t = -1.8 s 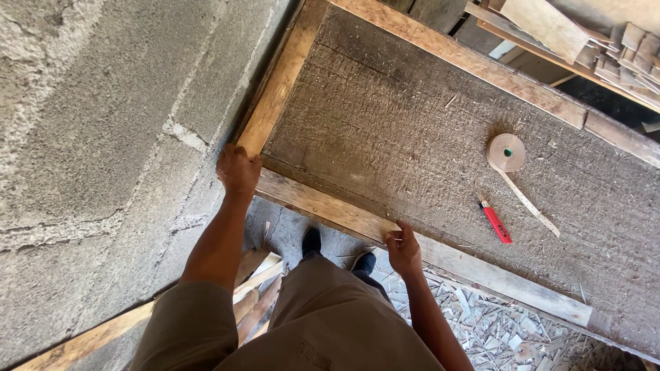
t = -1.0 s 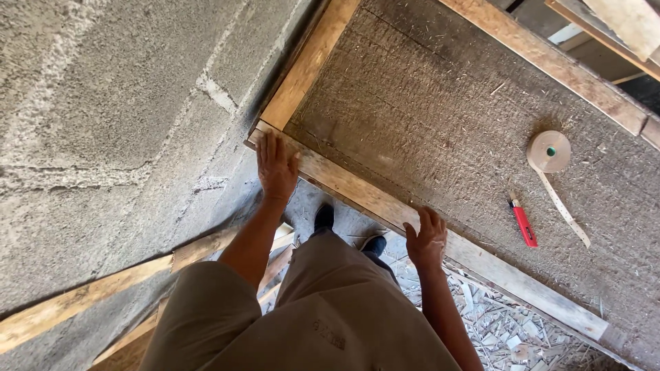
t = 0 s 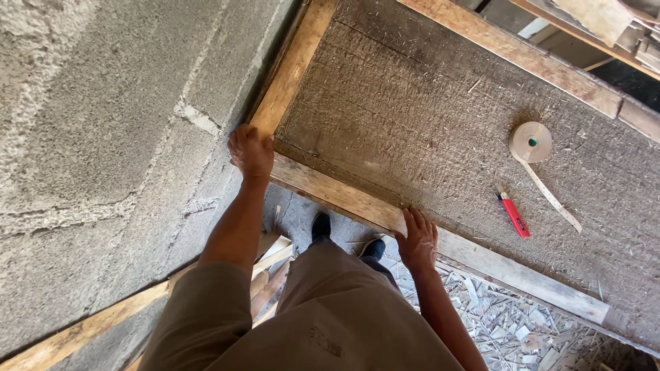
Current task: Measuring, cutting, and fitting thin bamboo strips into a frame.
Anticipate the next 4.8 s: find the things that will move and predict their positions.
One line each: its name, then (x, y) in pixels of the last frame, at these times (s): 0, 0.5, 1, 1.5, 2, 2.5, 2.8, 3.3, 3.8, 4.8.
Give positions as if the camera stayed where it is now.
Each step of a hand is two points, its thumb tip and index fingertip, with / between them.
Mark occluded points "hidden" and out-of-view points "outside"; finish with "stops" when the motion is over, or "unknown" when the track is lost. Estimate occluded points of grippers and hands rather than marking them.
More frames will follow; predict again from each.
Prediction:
left hand: (271, 137)/(256, 129) (270, 134)/(256, 134) (271, 133)/(256, 133) (287, 149)/(270, 140) (305, 188)/(275, 170) (284, 162)/(255, 146) (272, 147)/(246, 131) (273, 145)/(239, 130) (275, 139)/(254, 125) (272, 136)/(255, 125)

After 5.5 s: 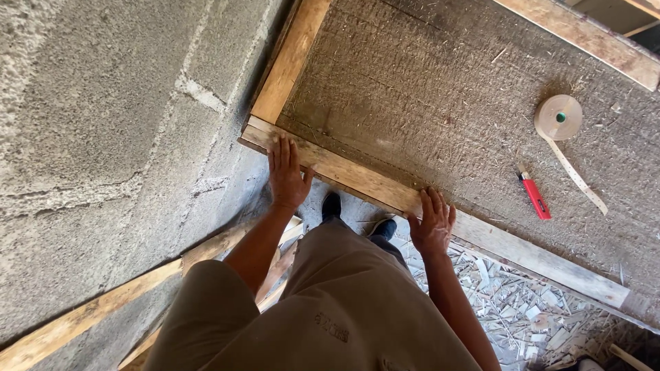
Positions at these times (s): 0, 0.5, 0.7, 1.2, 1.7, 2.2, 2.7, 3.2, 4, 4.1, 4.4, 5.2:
red utility knife: (534, 195) (534, 195) (534, 195) (534, 195) (534, 195) (511, 187) (485, 190) stops
left hand: (315, 163)/(293, 138) (314, 164)/(290, 139) (315, 165)/(291, 140) (318, 167)/(294, 143) (376, 181)/(353, 158) (457, 221)/(452, 191) (466, 236)/(470, 206) (517, 277)/(527, 249) outside outside outside outside
right hand: (407, 215)/(423, 191) (407, 215)/(425, 190) (406, 214)/(427, 190) (427, 213)/(449, 194) (510, 194)/(541, 180) (518, 207)/(530, 195) (517, 277)/(543, 269) (520, 329)/(546, 330) outside outside outside outside

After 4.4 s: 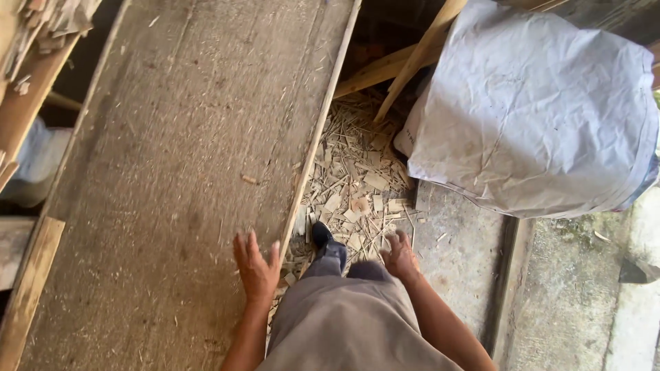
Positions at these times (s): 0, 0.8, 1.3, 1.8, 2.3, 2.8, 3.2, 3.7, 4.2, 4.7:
green plastic cup: hidden outside outside outside (415, 54) (226, 187) (137, 277) (62, 347) outside outside
left hand: (273, 242)/(246, 229) (343, 158)/(312, 144) (351, 170)/(314, 160) (371, 168)/(331, 160) (341, 195)/(316, 188) (313, 322)/(322, 329) (319, 349)/(328, 346) outside outside outside
right hand: (381, 249)/(386, 233) outside outside unknown

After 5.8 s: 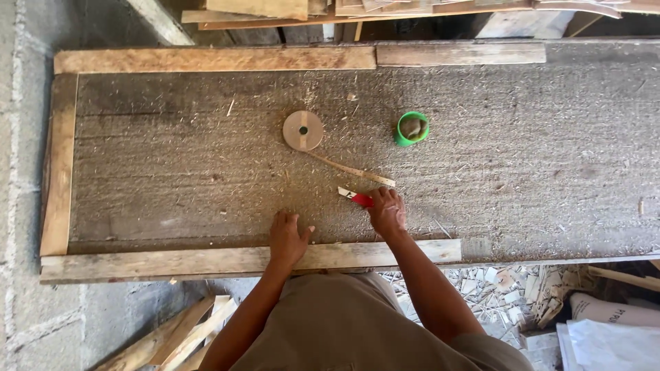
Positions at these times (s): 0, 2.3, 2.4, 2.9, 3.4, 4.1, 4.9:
roll of brown paper tape: (303, 131) (303, 131) (303, 131) (303, 131) (303, 131) (313, 139) (211, 127)
red utility knife: (361, 199) (376, 198) stops
bundle of thin veneer sheets: hidden hidden hidden outside (411, 159) (436, 187) (351, 162)
left hand: (311, 227)/(297, 218) (332, 226)/(309, 199) (332, 228)/(309, 202) (330, 222)/(308, 196) (325, 204)/(310, 184) (313, 154)/(317, 127) (221, 139)/(206, 129)

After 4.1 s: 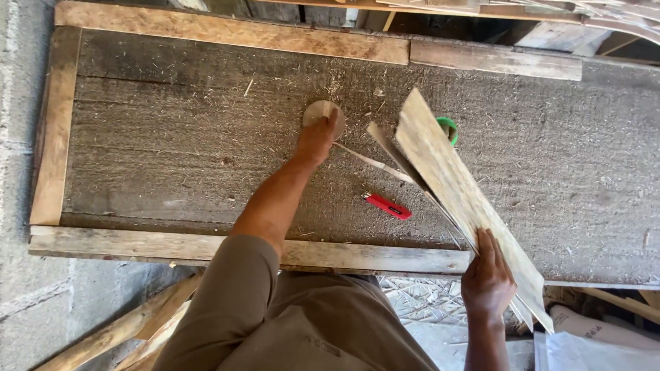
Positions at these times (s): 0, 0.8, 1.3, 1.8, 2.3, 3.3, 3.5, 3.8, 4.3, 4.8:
roll of brown paper tape: (323, 118) (209, 88) stops
red utility knife: (387, 205) (387, 205) (387, 205) (387, 205) (403, 193) (489, 126) (520, 132) (524, 142) (487, 181) (429, 199)
green plastic cup: (447, 131) (447, 131) (447, 131) (447, 131) (447, 131) (476, 127) (507, 133) (515, 143) (504, 135) (504, 135)
bundle of thin veneer sheets: (462, 201) (367, 156) (289, 177) (248, 145) (314, 115) (346, 108) (357, 117) (371, 119) (364, 117) (358, 114)
left hand: (322, 137)/(331, 107) (222, 109)/(205, 95) (240, 188)/(254, 187) (200, 175)/(206, 169) (270, 134)/(276, 130) (309, 124)/(310, 121) (320, 124)/(320, 123) (331, 122)/(330, 123) (304, 142)/(306, 146) (306, 130)/(307, 132)
right hand: (485, 245)/(482, 227) (382, 186)/(371, 165) (312, 193)/(294, 176) (355, 203)/(360, 181) (402, 196)/(408, 189) (461, 136)/(490, 122) (488, 140)/(522, 130) (499, 148)/(533, 141) (472, 177)/(511, 170) (417, 203)/(433, 193)

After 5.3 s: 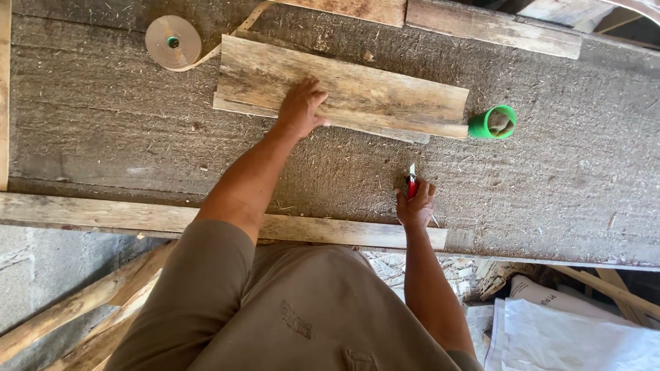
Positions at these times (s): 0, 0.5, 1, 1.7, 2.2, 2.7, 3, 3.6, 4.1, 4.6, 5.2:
red utility knife: (412, 185) (411, 186) (411, 185) (413, 185) (413, 186) (414, 185) (414, 185) (415, 184) (417, 184) (415, 180) (403, 160)
bundle of thin veneer sheets: (340, 91) (343, 87) (340, 80) (343, 81) (341, 80) (346, 77) (347, 74) (349, 65) (352, 95) stops
wide veneer sheet with a knot: hidden hidden hidden hidden hidden hidden hidden hidden (368, 67) (336, 73) (235, 110)
left hand: (324, 119)/(323, 88) (316, 99)/(317, 98) (327, 60)/(327, 59) (324, 129)/(351, 62) (334, 77)/(338, 75) (336, 119)/(335, 102) (334, 110)/(335, 102) (341, 61)/(340, 66) (351, 43)/(343, 51) (290, 39)/(297, 45) (208, 132)/(213, 128)
right hand: (396, 190)/(419, 178) (395, 191)/(417, 181) (394, 191)/(417, 181) (396, 191)/(418, 181) (396, 190)/(419, 181) (397, 190)/(419, 181) (397, 189)/(419, 180) (398, 189)/(419, 180) (398, 188)/(421, 178) (396, 185)/(419, 174) (394, 165)/(408, 158)

